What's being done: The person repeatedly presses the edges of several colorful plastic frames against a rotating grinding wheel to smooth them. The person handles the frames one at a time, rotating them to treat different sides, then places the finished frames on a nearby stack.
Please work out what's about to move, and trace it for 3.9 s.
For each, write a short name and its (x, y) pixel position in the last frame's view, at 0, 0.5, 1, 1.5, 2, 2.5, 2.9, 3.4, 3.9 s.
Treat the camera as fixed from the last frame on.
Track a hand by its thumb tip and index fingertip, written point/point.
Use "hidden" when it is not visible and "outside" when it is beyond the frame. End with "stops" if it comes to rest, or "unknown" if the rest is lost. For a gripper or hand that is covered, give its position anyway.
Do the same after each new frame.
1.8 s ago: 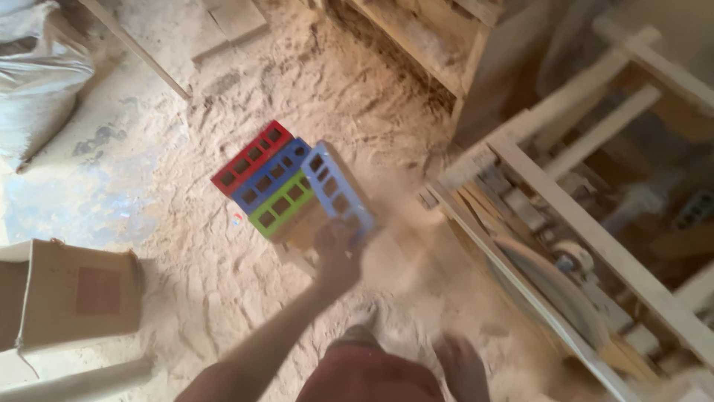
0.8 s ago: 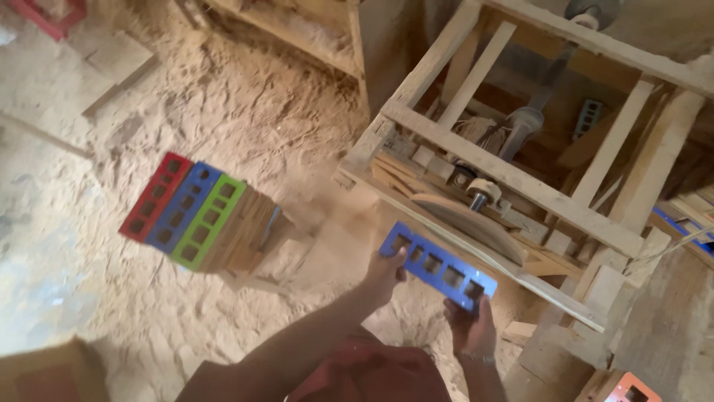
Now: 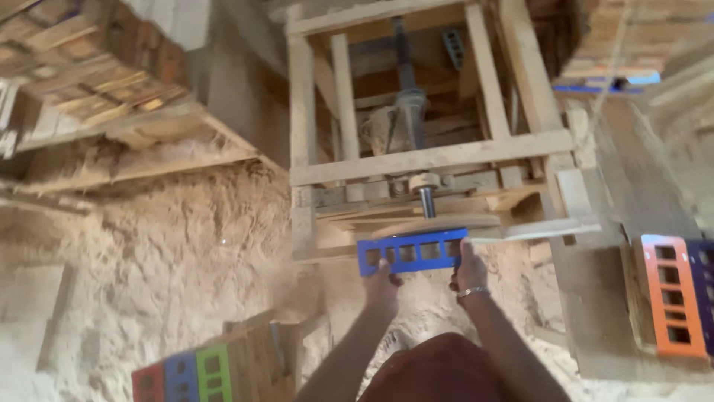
blue frame with square cutouts: (413, 252) (496, 237) (532, 301) (448, 301) (446, 288) (505, 279) (519, 316) (421, 259) (397, 252)
left hand: (384, 258)/(383, 254) (467, 242)/(466, 240) (489, 315)/(454, 290) (427, 275)/(439, 275) (428, 258)/(434, 265) (485, 249)/(487, 258) (486, 293)/(481, 271) (392, 270)/(386, 259) (371, 255)/(364, 243)
right hand: (467, 238)/(457, 261) (554, 222)/(544, 247) (544, 290)/(558, 275) (451, 270)/(439, 283) (447, 254)/(443, 274) (511, 247)/(500, 262) (504, 280)/(512, 275) (479, 252)/(466, 275) (447, 240)/(438, 264)

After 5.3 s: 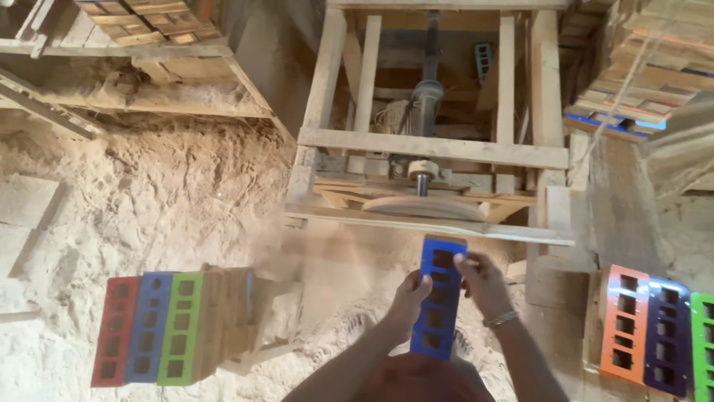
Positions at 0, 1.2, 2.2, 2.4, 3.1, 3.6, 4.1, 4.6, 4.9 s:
blue frame with square cutouts: (437, 298) (492, 286) (443, 245) (431, 268) (447, 255) (427, 294) (419, 293) (401, 268) (396, 268)
left hand: (430, 275)/(441, 273) (488, 262)/(484, 266) (414, 231)/(425, 230) (408, 235)/(418, 238) (422, 230)/(427, 233) (420, 280)/(414, 254) (390, 309)/(377, 281) (380, 303)/(381, 299) (375, 296)/(377, 291)
right hand: (455, 260)/(458, 262) (509, 264)/(497, 276) (498, 252)/(479, 266) (478, 292)/(453, 297) (490, 263)/(470, 282) (462, 311)/(468, 303) (439, 275)/(439, 267) (422, 226)/(423, 241) (422, 227)/(422, 247)

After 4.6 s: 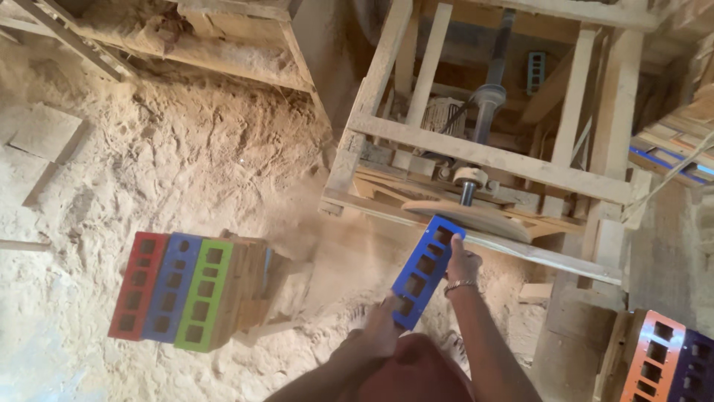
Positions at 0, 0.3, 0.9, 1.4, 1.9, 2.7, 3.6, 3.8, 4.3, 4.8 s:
blue frame with square cutouts: (427, 272) (422, 270) (425, 323) (472, 263) (442, 277) (418, 293) (403, 250) (413, 266) (561, 388) (698, 367)
left hand: (403, 303)/(402, 299) (397, 296)/(398, 290) (380, 298)/(376, 273) (438, 234)/(446, 233) (433, 233)/(441, 237) (385, 305)/(382, 293) (367, 248)/(372, 257) (371, 264)/(375, 260) (476, 394)/(489, 360) (369, 348)/(356, 333)
right hand: (456, 233)/(453, 248) (457, 235)/(451, 254) (467, 322)/(457, 319) (504, 268)/(499, 276) (464, 298)/(446, 301) (453, 269)/(443, 267) (447, 240)/(435, 247) (460, 264)/(442, 262) (541, 372)/(566, 375) (667, 376)/(674, 331)

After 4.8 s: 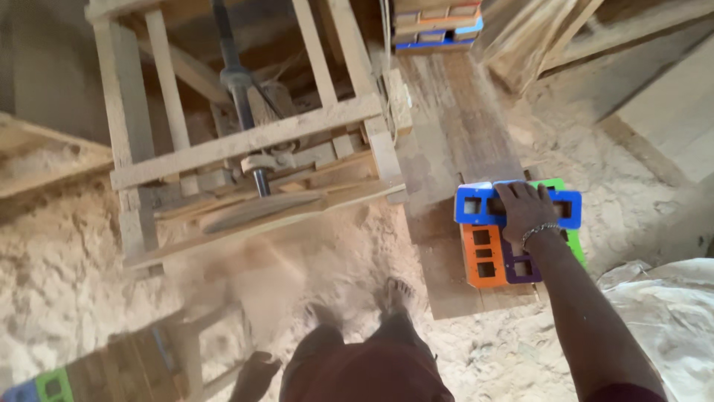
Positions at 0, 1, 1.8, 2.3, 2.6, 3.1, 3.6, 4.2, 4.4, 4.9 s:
green frame with square cutouts: (54, 389) (54, 389) (54, 389) outside outside (197, 334) (325, 294) (259, 231) (248, 235) (295, 226)
left hand: (287, 356)/(274, 349) (296, 369)/(293, 354) (300, 363)/(281, 352) outside (140, 390)/(114, 387) (199, 326)/(209, 322) (304, 336)/(304, 324) (237, 237)/(236, 235) (228, 238)/(231, 235) (282, 235)/(282, 232)
right hand: (511, 226)/(498, 185) (466, 282)/(465, 255) (417, 256)/(427, 222) unknown

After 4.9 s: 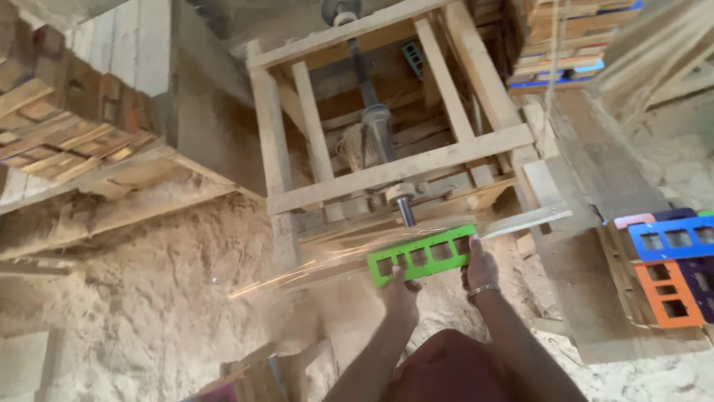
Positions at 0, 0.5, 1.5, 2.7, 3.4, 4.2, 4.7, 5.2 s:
green frame with square cutouts: (423, 256) (470, 237) (409, 299) (497, 306) (379, 264) (423, 255) (473, 239) (472, 321)
left hand: (396, 266)/(395, 264) (441, 245)/(439, 242) (390, 273)/(402, 278) (469, 283)/(461, 260) (352, 271)/(349, 263) (398, 269)/(387, 262) (443, 252)/(440, 247) (460, 317)/(454, 295)
right hand: (476, 236)/(466, 260) (524, 217)/(513, 236) (410, 265)/(404, 287) (479, 267)/(489, 269) (425, 240)/(419, 260) (477, 234)/(466, 259) (531, 221)/(514, 236) (474, 297)/(483, 276)

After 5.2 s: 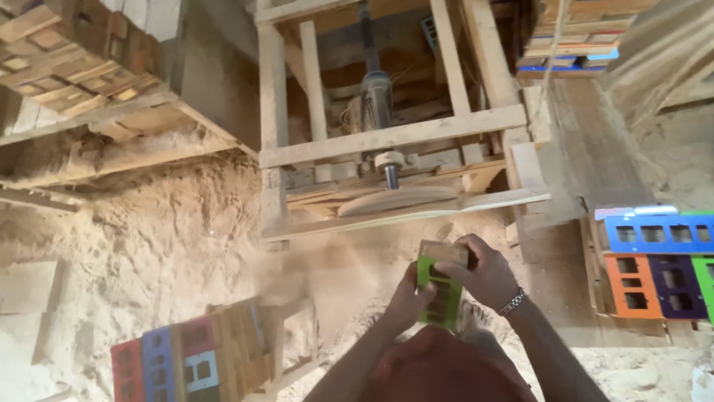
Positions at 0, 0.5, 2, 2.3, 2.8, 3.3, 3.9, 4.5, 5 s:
green frame with square cutouts: (441, 288) (391, 266) (459, 289) (424, 252) (417, 251) (426, 234) (409, 275) (395, 274) (393, 261)
left hand: (433, 286)/(431, 266) (372, 242)/(389, 244) (431, 266)/(432, 252) (388, 243)/(394, 235) (388, 230)/(401, 231) (396, 226)/(397, 228) (398, 254)/(392, 235) (364, 305)/(365, 300) (376, 292)/(377, 293)
right hand: (445, 266)/(458, 249) (393, 237)/(396, 256) (455, 263)/(462, 260) (480, 244)/(474, 253) (462, 261)/(447, 274) (474, 231)/(469, 249) (441, 277)/(445, 277) (419, 238)/(412, 240) (405, 210)/(415, 229)

